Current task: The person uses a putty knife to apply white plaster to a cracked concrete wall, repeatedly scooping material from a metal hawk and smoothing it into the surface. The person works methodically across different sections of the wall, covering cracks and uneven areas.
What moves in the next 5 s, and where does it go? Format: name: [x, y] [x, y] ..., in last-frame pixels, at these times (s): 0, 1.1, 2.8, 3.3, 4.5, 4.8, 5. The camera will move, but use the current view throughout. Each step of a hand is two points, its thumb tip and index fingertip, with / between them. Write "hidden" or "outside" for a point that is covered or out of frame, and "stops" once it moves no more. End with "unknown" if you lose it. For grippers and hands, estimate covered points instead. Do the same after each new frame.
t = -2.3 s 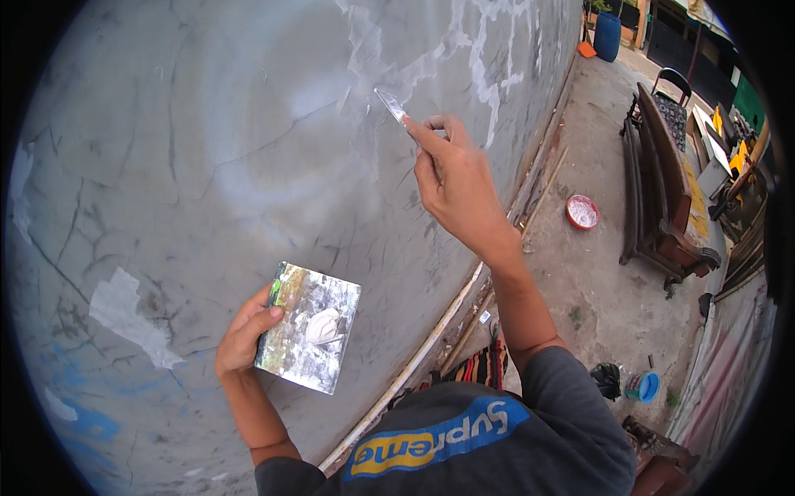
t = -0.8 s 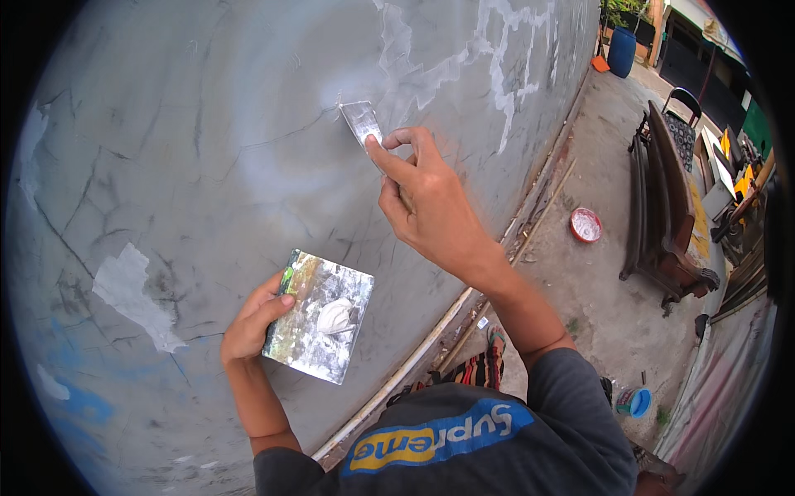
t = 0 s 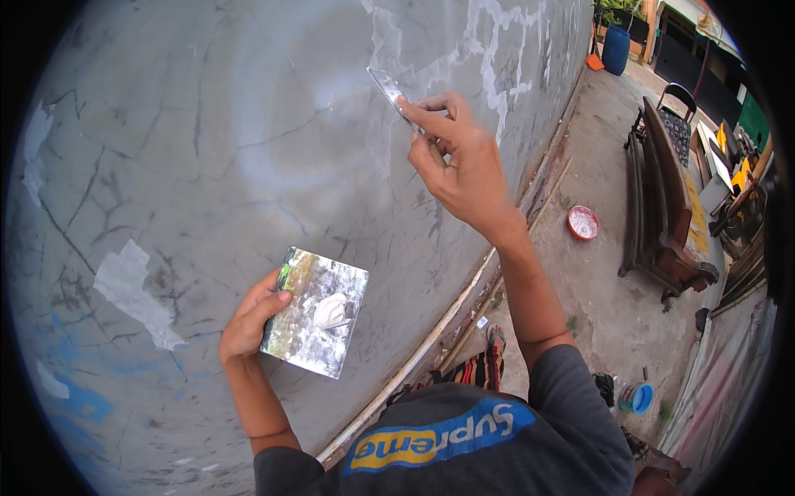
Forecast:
putty knife with wooden handle: [400, 104] [337, 147] [368, 134] [368, 135] [325, 152] [321, 184] [338, 162]
rectangular metal plaster hawk: [314, 312] [320, 314] [324, 323] [323, 320] [325, 321] stops
left hand: [287, 294]/[305, 269] [294, 297]/[313, 273] [297, 307]/[318, 279] [295, 303]/[317, 280] [299, 307]/[320, 279] [308, 309]/[331, 285] [305, 310]/[328, 286]
right hand: [412, 155]/[397, 116] [355, 197]/[335, 153] [377, 189]/[355, 148] [388, 171]/[365, 137] [343, 191]/[315, 147] [335, 224]/[314, 184] [354, 197]/[327, 155]

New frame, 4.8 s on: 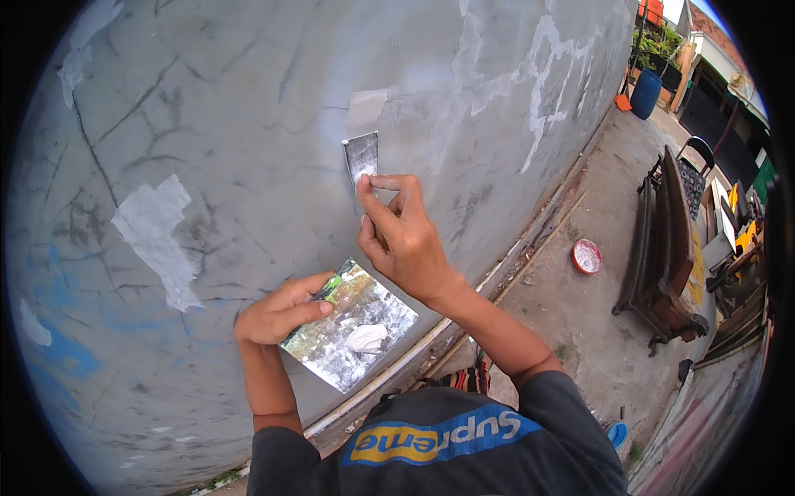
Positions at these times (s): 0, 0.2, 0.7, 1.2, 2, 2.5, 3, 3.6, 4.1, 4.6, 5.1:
putty knife with wooden handle: [365, 177] [396, 159] [393, 161] [363, 202] [350, 145] [371, 145] [346, 160] [349, 177] [351, 201] [347, 189] [349, 196]
rectangular metal plaster hawk: [349, 325] [345, 329] [346, 328] [347, 330] [297, 358] stops
left hand: [328, 308]/[353, 285] [324, 309]/[350, 285] [326, 309]/[353, 284] [331, 309]/[358, 288] [277, 346]/[293, 329] stops
right hand: [370, 222]/[360, 176] [404, 199]/[388, 149] [405, 206]/[386, 159] [373, 232]/[362, 188] [350, 196]/[340, 156] [375, 188]/[360, 148] [348, 204]/[338, 164] [353, 223]/[340, 187] [357, 234]/[342, 198] [358, 228]/[339, 196] [365, 235]/[340, 204]

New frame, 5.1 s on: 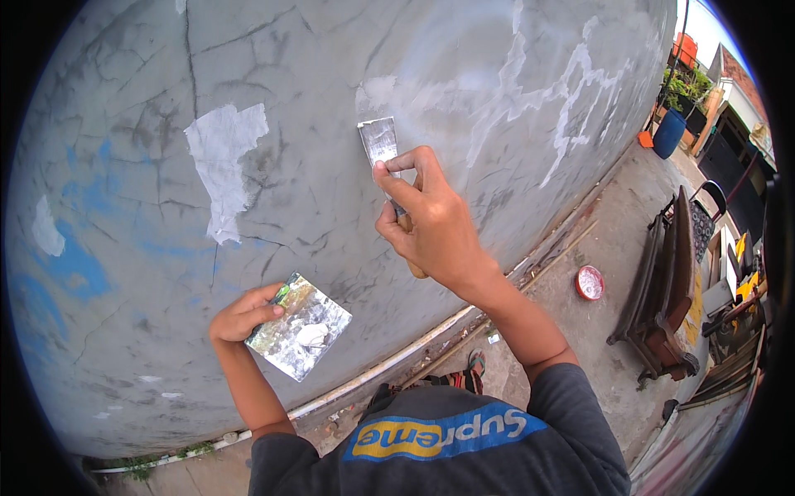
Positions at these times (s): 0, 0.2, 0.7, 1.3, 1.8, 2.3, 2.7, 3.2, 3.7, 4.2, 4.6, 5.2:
putty knife with wooden handle: [385, 164] [397, 141] [353, 191] [394, 133] [391, 149] [471, 268] [444, 300] [507, 309] [548, 304] [572, 277] [550, 276] [519, 265]
rectangular metal plaster hawk: [298, 326] [296, 329] [297, 328] [299, 328] [296, 327] [382, 324] [408, 311] [430, 308] [499, 317] [505, 319] [477, 323] [463, 315]
left hand: [280, 310]/[301, 295] [278, 313]/[298, 297] [278, 312]/[298, 296] [279, 313]/[299, 296] [277, 309]/[296, 295] [356, 311]/[368, 295] [388, 297]/[402, 297] [414, 300]/[423, 294] [485, 311]/[500, 312] [491, 322]/[489, 299] [457, 320]/[466, 300] [440, 313]/[462, 299]
right hand: [393, 206]/[375, 169] [399, 193]/[384, 150] [361, 218]/[349, 174] [386, 176]/[379, 126] [391, 192]/[379, 148] [489, 277]/[464, 256] [460, 319]/[445, 305] [523, 325]/[514, 306] [558, 303]/[548, 303] [586, 281]/[571, 277] [565, 285]/[557, 265] [535, 276]/[527, 263]

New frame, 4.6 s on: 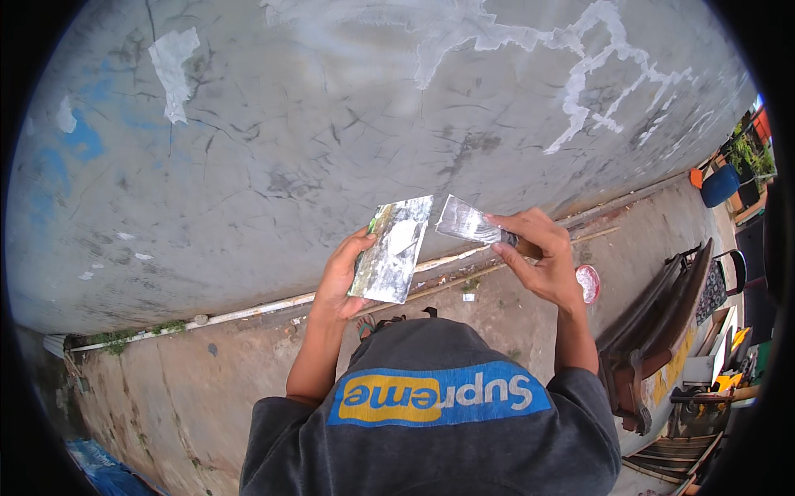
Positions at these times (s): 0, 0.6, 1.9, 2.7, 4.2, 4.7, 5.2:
putty knife with wooden handle: [482, 228] [444, 200] [486, 215] [449, 252] [417, 250] [439, 244] [420, 250]
rectangular metal plaster hawk: [391, 249] [376, 234] [382, 244] [389, 247] [398, 256] stops
left hand: [367, 236]/[390, 223] [352, 224]/[383, 218] [358, 217]/[377, 207] [379, 230]/[389, 233] [390, 239]/[396, 244] [386, 236]/[395, 242] [383, 237]/[392, 240]
right hand: [500, 247]/[492, 218] [464, 221]/[447, 198] [496, 223]/[490, 196] [460, 260]/[452, 241] [449, 272]/[423, 251] [459, 253]/[441, 233] [446, 265]/[424, 246]

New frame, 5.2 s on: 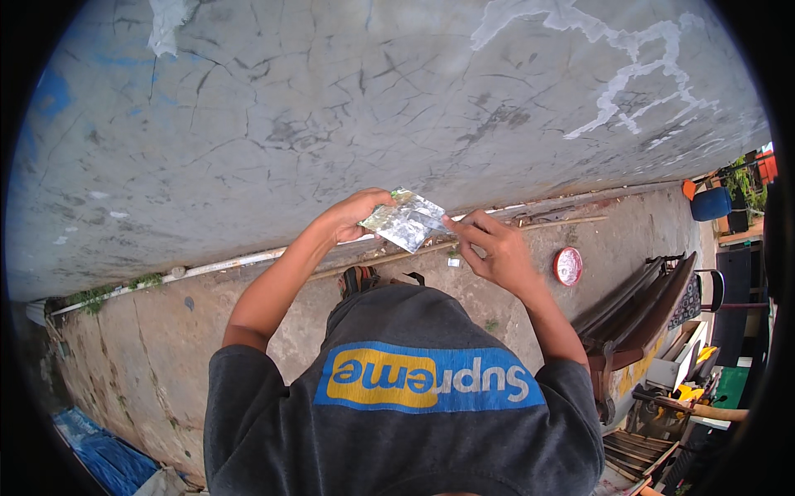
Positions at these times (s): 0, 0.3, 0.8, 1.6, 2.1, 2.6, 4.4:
putty knife with wooden handle: [439, 223] [445, 242] [461, 221] [490, 92] outside outside outside
rectangular metal plaster hawk: [402, 219] [402, 207] [400, 212] [263, 205] [248, 207] [271, 202] [291, 216]
left hand: [394, 202]/[401, 205] [392, 191]/[402, 190] [388, 189]/[398, 185] [233, 207]/[245, 188] [220, 206]/[231, 186] [244, 196]/[258, 179] [268, 205]/[284, 191]
right hand: [464, 242]/[445, 221] [473, 252]/[455, 236] [472, 234]/[464, 215] [498, 125]/[488, 91] [395, 6]/outside [389, 8]/outside [412, 18]/outside

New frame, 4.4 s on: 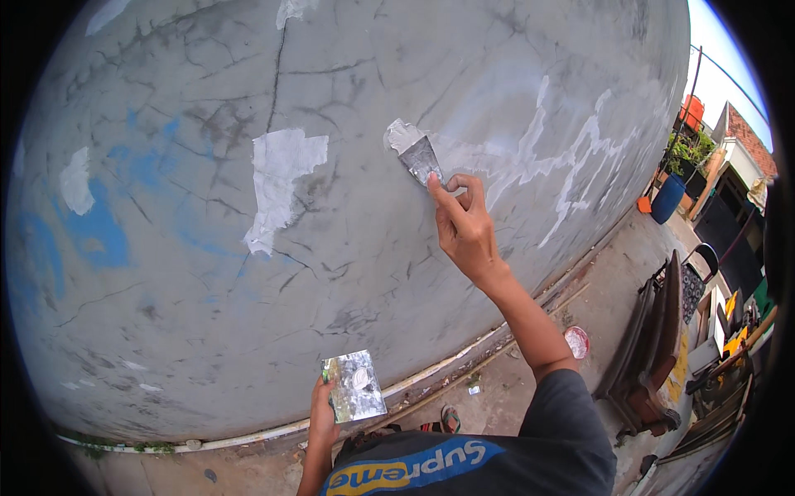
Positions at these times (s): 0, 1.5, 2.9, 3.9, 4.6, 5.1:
putty knife with wooden handle: [430, 175] [440, 184] [437, 168] [440, 160] [396, 205] [398, 199]
right hand: [442, 209]/[429, 177] [456, 222]/[446, 187] [452, 209]/[438, 168] [447, 191]/[440, 153] [411, 236]/[395, 199] [410, 239]/[396, 196]

